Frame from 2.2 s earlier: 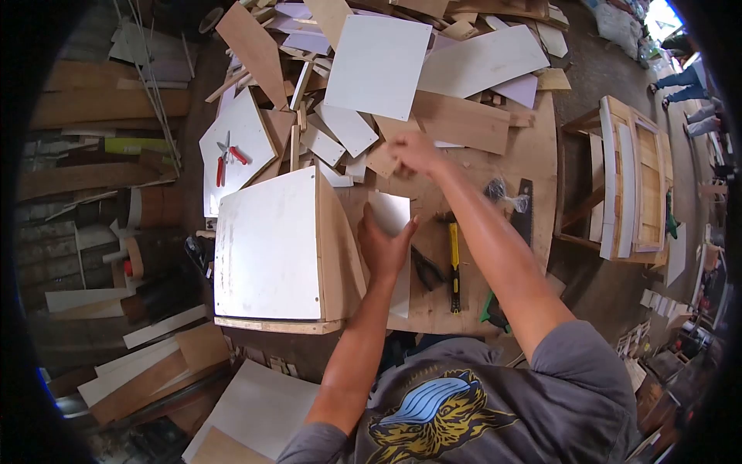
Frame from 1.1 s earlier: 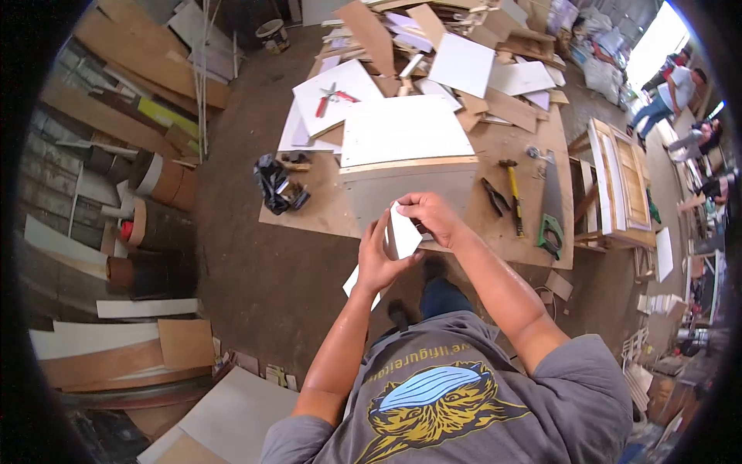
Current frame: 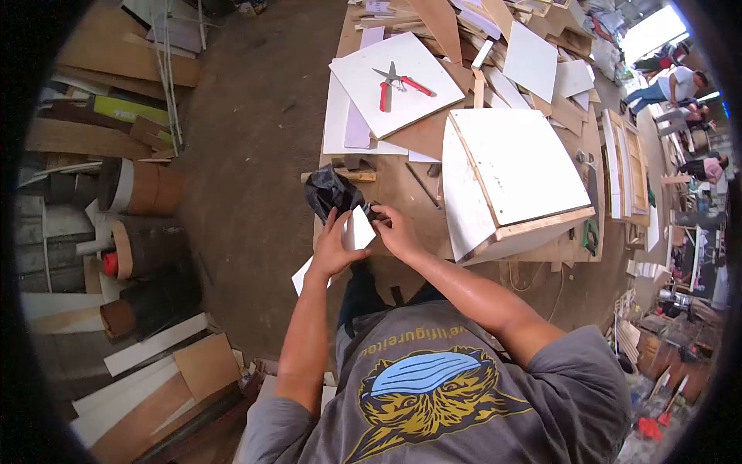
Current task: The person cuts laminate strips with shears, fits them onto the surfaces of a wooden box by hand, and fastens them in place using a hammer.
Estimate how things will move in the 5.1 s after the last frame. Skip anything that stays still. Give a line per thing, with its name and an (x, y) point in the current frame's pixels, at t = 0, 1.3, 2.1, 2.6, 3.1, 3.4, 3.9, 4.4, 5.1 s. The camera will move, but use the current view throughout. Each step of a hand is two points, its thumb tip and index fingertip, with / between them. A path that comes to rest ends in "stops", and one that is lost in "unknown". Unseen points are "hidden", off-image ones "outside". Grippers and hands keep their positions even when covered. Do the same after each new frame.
white laminate strip with brown back: (342, 244) (331, 222) (513, 209) (577, 184) (546, 198) (548, 199) (539, 199) (536, 199) (566, 208)
left hand: (367, 255)/(349, 211) (348, 221)/(332, 197) (510, 232)/(477, 166) (533, 182)/(508, 157) (497, 191)/(483, 173) (503, 196)/(491, 175) (496, 197)/(484, 174) (501, 199)/(480, 179) (554, 235)/(545, 201)
right hand: (375, 222)/(375, 208) (374, 199)/(387, 190) (566, 188)/(557, 195) (619, 172)/(615, 160) (590, 187)/(586, 177) (586, 188)/(581, 178) (581, 188)/(576, 171) (575, 188)/(572, 171) (589, 211)/(590, 195)

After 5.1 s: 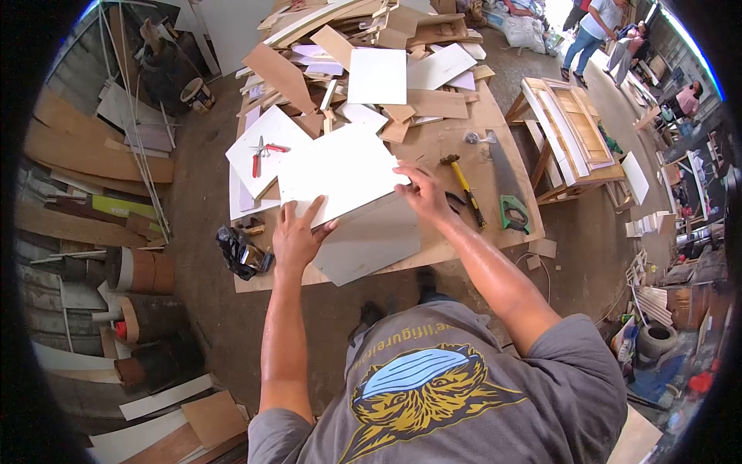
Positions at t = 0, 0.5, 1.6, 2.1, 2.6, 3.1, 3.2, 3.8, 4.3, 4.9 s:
white laminate strip with brown back: (350, 195) (352, 193) (349, 196) (341, 202) (335, 204) (345, 194) (347, 190) (278, 202) (203, 279) (199, 213)
left hand: (338, 225)/(319, 198) (337, 220)/(322, 195) (372, 207)/(343, 184) (326, 218)/(297, 212) (314, 226)/(290, 221) (322, 226)/(296, 218) (331, 225)/(302, 213) (277, 212)/(271, 206) (196, 255)/(195, 258) (200, 191)/(197, 198)
right hand: (396, 185)/(396, 170) (400, 189)/(397, 173) (397, 171)/(399, 168) (398, 169)/(394, 158) (398, 170)/(395, 159) (397, 155)/(390, 153) (397, 152)/(391, 151) (300, 164)/(302, 173) (207, 233)/(208, 237) (239, 166)/(261, 141)

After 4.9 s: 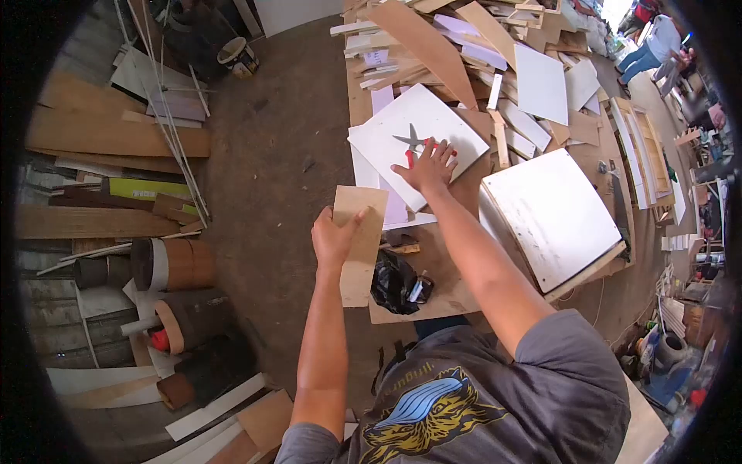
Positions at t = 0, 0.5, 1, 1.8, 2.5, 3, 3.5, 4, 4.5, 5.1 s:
white laminate strip with brown back: (359, 244) (329, 244) (250, 301) (221, 337) (226, 332) (238, 333) (248, 330) (253, 334) (252, 338) (263, 331)
red-handled shears: (417, 146) (420, 161) (327, 297) (272, 356) (275, 353) (287, 351) (291, 360) (298, 362) (307, 357) (299, 356)
left hand: (364, 211)/(345, 216) (332, 213)/(321, 215) (250, 287)/(240, 283) (219, 335)/(208, 323) (226, 331)/(213, 318) (238, 329)/(222, 318) (250, 331)/(233, 314) (255, 333)/(238, 317) (252, 333)/(238, 321) (265, 330)/(247, 313)
right hand: (398, 168)/(434, 139) (422, 174)/(435, 165) (317, 329)/(318, 303) (270, 382)/(261, 372) (274, 377)/(268, 374) (283, 377)/(276, 368) (291, 384)/(285, 375) (301, 386)/(295, 381) (303, 383)/(301, 374) (299, 379)/(294, 368)

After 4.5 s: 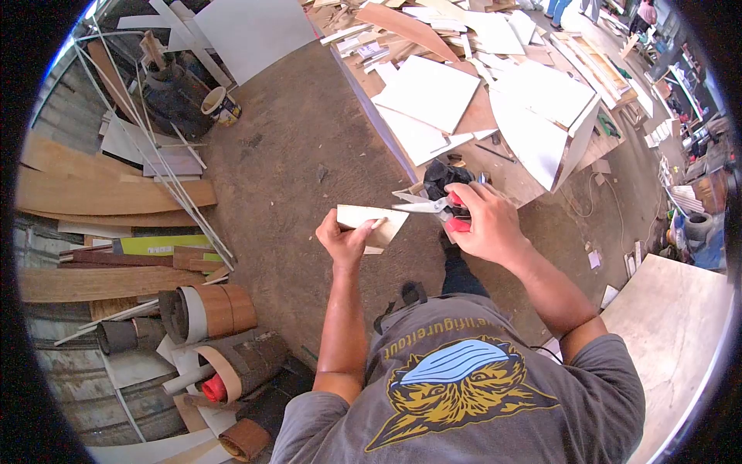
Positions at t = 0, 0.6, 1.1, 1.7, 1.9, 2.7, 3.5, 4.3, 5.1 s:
white laminate strip with brown back: (373, 226) (381, 220) (381, 217) (407, 215) (419, 213) (452, 167) (537, 163) (621, 111) (596, 87)
red-handled shears: (442, 206) (433, 212) (433, 207) (455, 212) (466, 213) (496, 164) hidden (492, 167) (492, 167)
left hand: (375, 214)/(351, 217) (384, 215)/(358, 211) (384, 211)/(359, 207) (410, 211)/(380, 201) (422, 211)/(392, 199) (460, 135)/(438, 143) (545, 139)/(535, 137) (595, 119)/(586, 117) (591, 65)/(565, 57)
right hand: (454, 222)/(454, 196) (446, 224)/(445, 192) (445, 223)/(446, 200) (465, 226)/(469, 204) (475, 229)/(482, 210) (494, 173)/(504, 160) (549, 126)/(548, 122) (635, 106)/(642, 92) (622, 68)/(622, 69)

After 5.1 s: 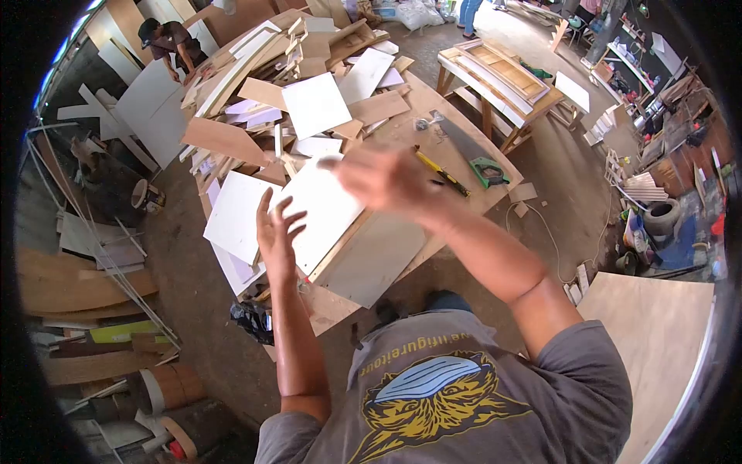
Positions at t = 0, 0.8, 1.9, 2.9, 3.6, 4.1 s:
white laminate strip with brown back: (325, 215) (347, 197) (352, 217) (353, 203) (337, 231) (245, 260)
left hand: (276, 206)/(267, 192) (307, 216)/(296, 213) (339, 255)/(311, 243) (386, 201)/(367, 180) (307, 262)/(277, 256) (230, 312)/(233, 308)
right hand: (336, 177)/(343, 174) (400, 176)/(387, 173) (385, 181)/(375, 175) (397, 184)/(380, 168) (389, 189)/(377, 177) (315, 231)/(306, 213)

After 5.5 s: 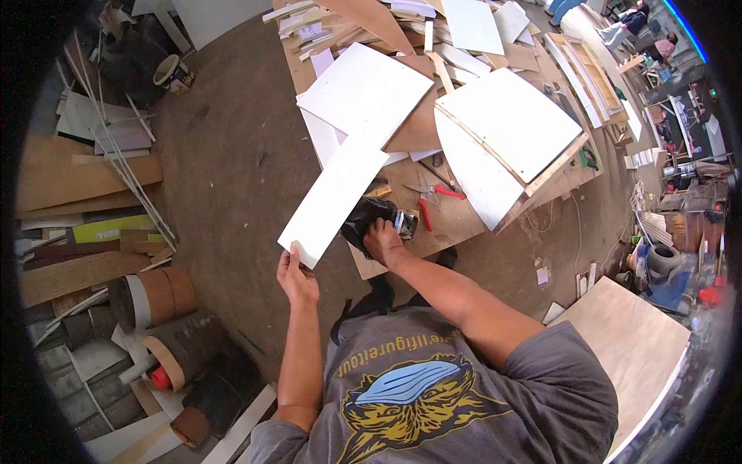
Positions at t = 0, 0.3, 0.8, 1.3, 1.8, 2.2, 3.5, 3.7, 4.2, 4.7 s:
white laminate strip with brown back: (333, 200) (337, 199) (337, 201) (341, 198) (342, 199) (351, 194) (565, 123) (562, 122) (553, 123) (556, 140)
left hand: (291, 246)/(294, 241) (294, 246)/(297, 240) (294, 243)/(299, 239) (299, 240)/(302, 235) (302, 239)/(304, 234) (304, 233)/(309, 231) (546, 132)/(540, 127) (548, 126)/(538, 121) (544, 129)/(536, 124) (524, 148)/(504, 139)
right hand: (372, 240)/(376, 237) (373, 241)/(377, 240) (377, 233)/(377, 226) (378, 224)/(381, 223) (383, 227)/(383, 224) (384, 221)/(388, 217) (572, 166)/(571, 166) (554, 161)/(554, 162) (559, 144)/(558, 147) (582, 122)/(571, 114)

